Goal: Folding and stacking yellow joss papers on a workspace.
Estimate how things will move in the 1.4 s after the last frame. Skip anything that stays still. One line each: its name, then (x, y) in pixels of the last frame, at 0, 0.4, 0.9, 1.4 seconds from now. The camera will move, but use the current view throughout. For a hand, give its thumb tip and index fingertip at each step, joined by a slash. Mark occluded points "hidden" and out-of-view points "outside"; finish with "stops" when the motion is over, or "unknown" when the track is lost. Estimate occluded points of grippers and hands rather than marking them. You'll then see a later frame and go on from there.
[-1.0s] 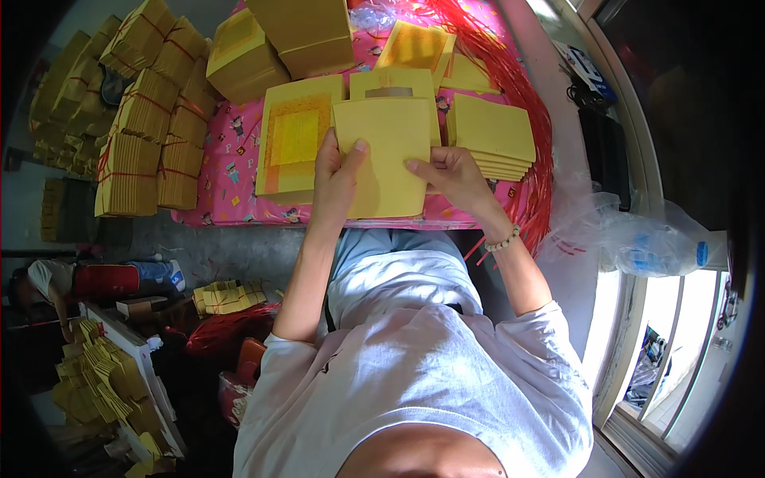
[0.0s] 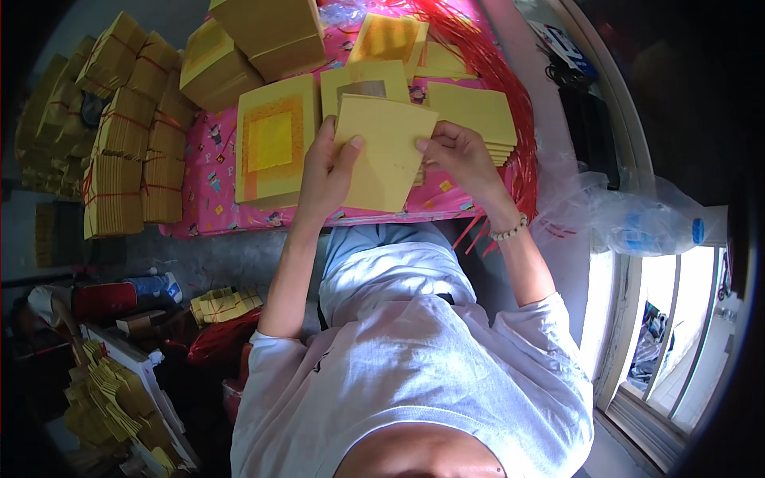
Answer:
folded yellow joss paper: (382, 153) (419, 148) (471, 109) (470, 124)
left hand: (354, 135)/(352, 114) (409, 126)/(405, 112) (448, 88)/(436, 74) (445, 108)/(436, 89)
right hand: (417, 147)/(415, 148) (464, 143)/(459, 135) (502, 127)/(507, 125) (496, 139)/(501, 136)

